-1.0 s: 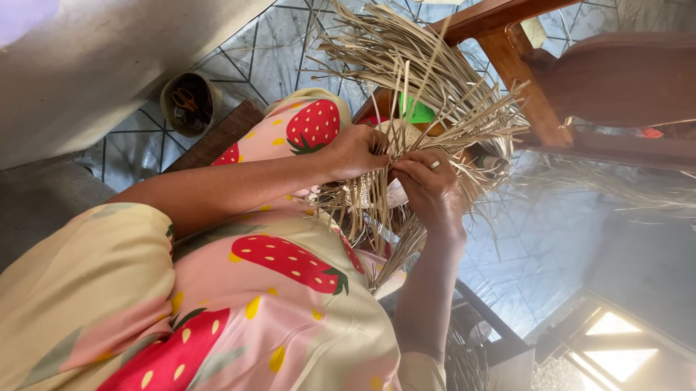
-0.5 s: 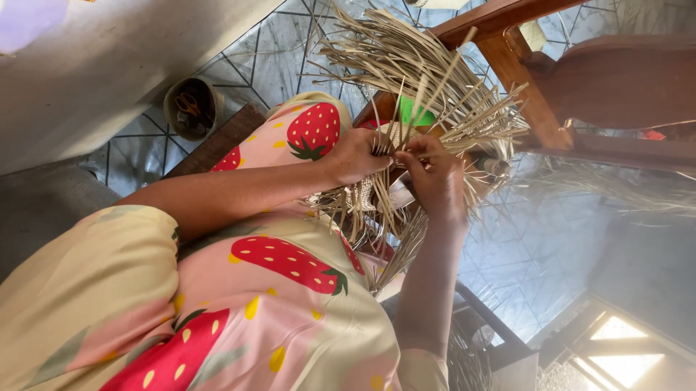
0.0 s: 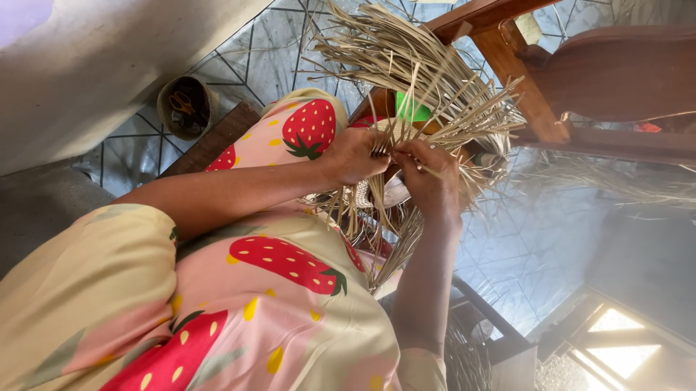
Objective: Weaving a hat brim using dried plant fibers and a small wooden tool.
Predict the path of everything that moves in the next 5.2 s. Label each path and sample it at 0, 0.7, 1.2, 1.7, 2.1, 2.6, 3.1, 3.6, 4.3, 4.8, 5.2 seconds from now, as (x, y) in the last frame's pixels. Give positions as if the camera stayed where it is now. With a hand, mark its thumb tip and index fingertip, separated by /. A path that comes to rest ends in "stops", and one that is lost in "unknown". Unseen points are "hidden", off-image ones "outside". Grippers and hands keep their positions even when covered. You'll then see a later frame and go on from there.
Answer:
partly woven straw hat: (380, 174) (379, 167) (380, 165) (385, 166) (385, 168) (388, 169) (386, 171) (385, 172) (394, 180) (396, 178) (398, 175)
left hand: (387, 162)/(390, 155) (388, 161)/(385, 156) (390, 159)/(387, 154) (391, 161)/(392, 159) (398, 157)/(396, 154) (395, 149)/(393, 148) (390, 150)/(385, 151) (398, 162)/(389, 159) (393, 157)/(376, 157) (387, 159)/(381, 157) (387, 159)/(369, 152)
right hand: (392, 157)/(392, 154) (397, 155)/(401, 153) (401, 159)/(405, 162) (402, 146)/(406, 151) (403, 159)/(407, 160) (400, 179)/(394, 182) (394, 168)/(392, 176) (391, 179)/(385, 183) (391, 257)/(385, 251) (435, 301)/(425, 288) (382, 294)/(378, 298)

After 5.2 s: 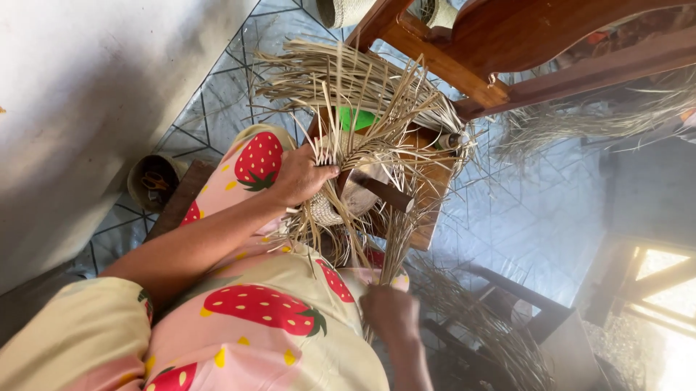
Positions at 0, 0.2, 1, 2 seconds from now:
partly woven straw hat: (343, 180) (343, 180) (352, 179) (368, 181)
small bundle of dried fibers: (396, 244) (396, 244) (396, 244) (441, 275)
left hand: (336, 170)/(319, 169) (341, 169)/(331, 164) (340, 167)/(308, 179) (431, 233)/(439, 238)
right hand: (378, 301)/(376, 307) (392, 305)/(390, 309) (319, 240)/(316, 236) (424, 294)/(425, 297)

